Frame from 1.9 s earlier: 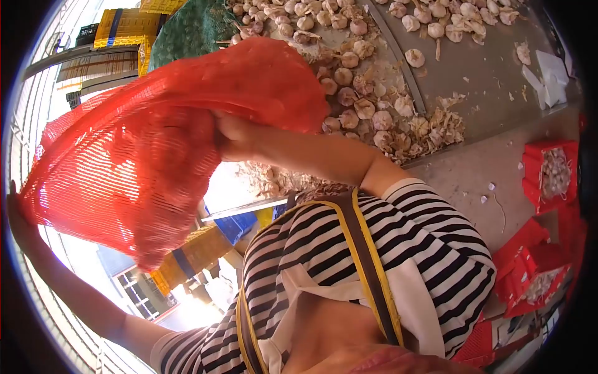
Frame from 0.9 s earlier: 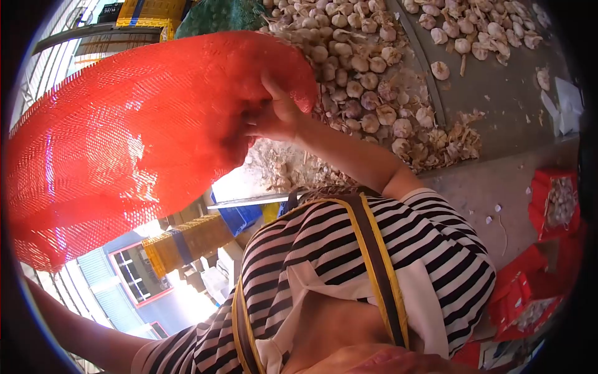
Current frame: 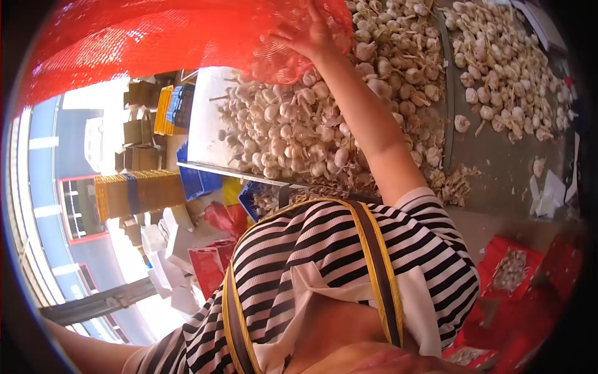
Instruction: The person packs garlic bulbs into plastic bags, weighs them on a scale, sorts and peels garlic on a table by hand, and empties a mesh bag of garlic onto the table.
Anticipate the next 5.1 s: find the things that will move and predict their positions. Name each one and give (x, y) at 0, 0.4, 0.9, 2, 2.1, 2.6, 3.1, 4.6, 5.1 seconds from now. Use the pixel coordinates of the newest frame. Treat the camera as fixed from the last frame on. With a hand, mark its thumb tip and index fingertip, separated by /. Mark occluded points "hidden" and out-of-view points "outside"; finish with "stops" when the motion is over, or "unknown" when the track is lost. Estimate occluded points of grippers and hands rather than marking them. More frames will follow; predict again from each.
red mesh bag: (168, 39) (176, 46) (223, 123) (204, 199) (210, 196) (216, 203) stops
left hand: (168, 282)/(169, 284) (182, 250)/(183, 251) (184, 168)/(186, 169) (207, 166)/(206, 165) (209, 167)/(209, 166) (217, 175)/(219, 176) (247, 164)/(250, 164) (248, 171)/(255, 180) (248, 170)/(254, 179)
right hand: (311, 4)/(298, 18) (326, 27)/(302, 29) (226, 111)/(221, 113) (314, 173)/(322, 159) (343, 180)/(352, 168) (450, 203)/(461, 200) (507, 227)/(502, 237) (513, 216)/(518, 222) (512, 218)/(517, 225)

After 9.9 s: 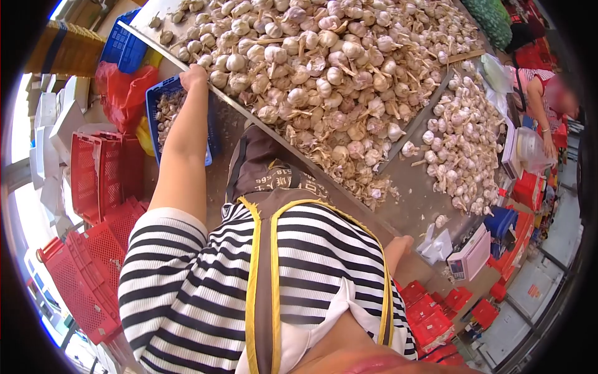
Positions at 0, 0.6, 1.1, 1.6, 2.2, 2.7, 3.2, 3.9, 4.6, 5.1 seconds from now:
garlic bulb with long stem: hidden (386, 62) (366, 34) (361, 45) (353, 61) (435, 136) hidden hidden hidden hidden
purplish garlic bulb: hidden hidden (298, 14) (296, 12) (316, 17) (440, 117) hidden hidden hidden hidden
garlic bulb: hidden hidden hidden (328, 24) (349, 27) (452, 128) hidden hidden hidden hidden
white garlic bulb: hidden hidden hidden hidden hidden (363, 45) (365, 45) (371, 57) (369, 58) (455, 146)
white garlic bulb: hidden hidden hidden hidden hidden (329, 32) (329, 32) (328, 29) (343, 29) (463, 156)
left hand: (194, 64)/(187, 75) (286, 62)/(282, 46) (306, 22)/(286, 14) (297, 17)/(289, 14) (318, 31)/(318, 13) (374, 89)/(390, 70) (308, 43)/(313, 26) (330, 40)/(330, 29) (348, 45)/(347, 23) (327, 70)/(335, 53)
right hand: (411, 242)/(410, 249) (372, 77)/(383, 64) (370, 25)/(362, 26) (323, 27)/(341, 30) (351, 39)/(344, 34) (458, 127)/(447, 102) (368, 61)/(376, 50) (371, 56)/(361, 52) (379, 52)/(352, 54) (463, 148)/(456, 124)

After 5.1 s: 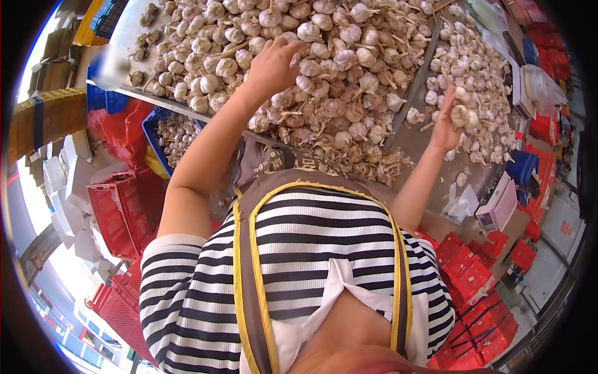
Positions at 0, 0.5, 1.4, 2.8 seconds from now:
garlic bulb: (293, 60) (199, 63) hidden hidden
garlic bulb: (367, 56) (366, 56) (354, 83) (330, 80)
left hand: (300, 65)/(303, 44) (208, 70)/(198, 53) (294, 65)/(291, 62) (305, 66)/(310, 72)
right hand: (469, 111)/(457, 85) (361, 56)/(372, 53) (350, 85)/(352, 78) (317, 97)/(330, 92)

